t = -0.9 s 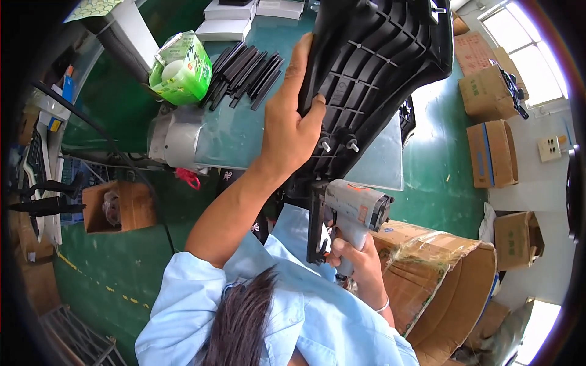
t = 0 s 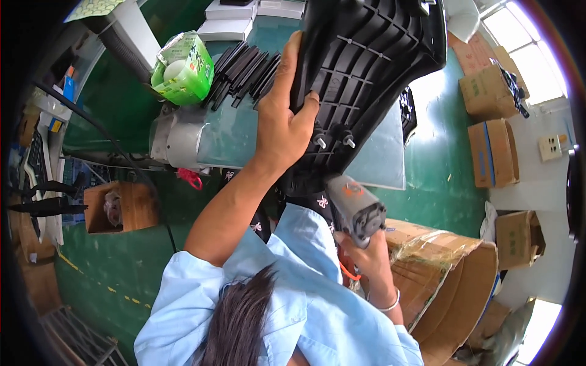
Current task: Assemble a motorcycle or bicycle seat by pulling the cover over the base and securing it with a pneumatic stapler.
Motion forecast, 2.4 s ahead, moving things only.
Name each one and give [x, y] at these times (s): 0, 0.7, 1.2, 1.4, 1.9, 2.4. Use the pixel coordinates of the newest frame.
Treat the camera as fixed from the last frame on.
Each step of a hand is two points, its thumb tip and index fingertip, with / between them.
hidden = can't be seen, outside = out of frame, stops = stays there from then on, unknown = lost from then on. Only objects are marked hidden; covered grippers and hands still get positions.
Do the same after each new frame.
black plastic seat with cover: [353, 84] [316, 83] [299, 96] [283, 106] [282, 100] [282, 100]
gray pneumatic stapler: [353, 210] [331, 211] [397, 153] [382, 142] [373, 137] hidden
left hand: [310, 94]/[294, 37] [282, 113]/[230, 72] [267, 101]/[263, 57] [255, 95]/[252, 71] unknown
right hand: [336, 237]/[345, 229] [321, 240]/[316, 225] [390, 176]/[410, 155] [370, 156]/[390, 136] [359, 91]/[368, 79] unknown

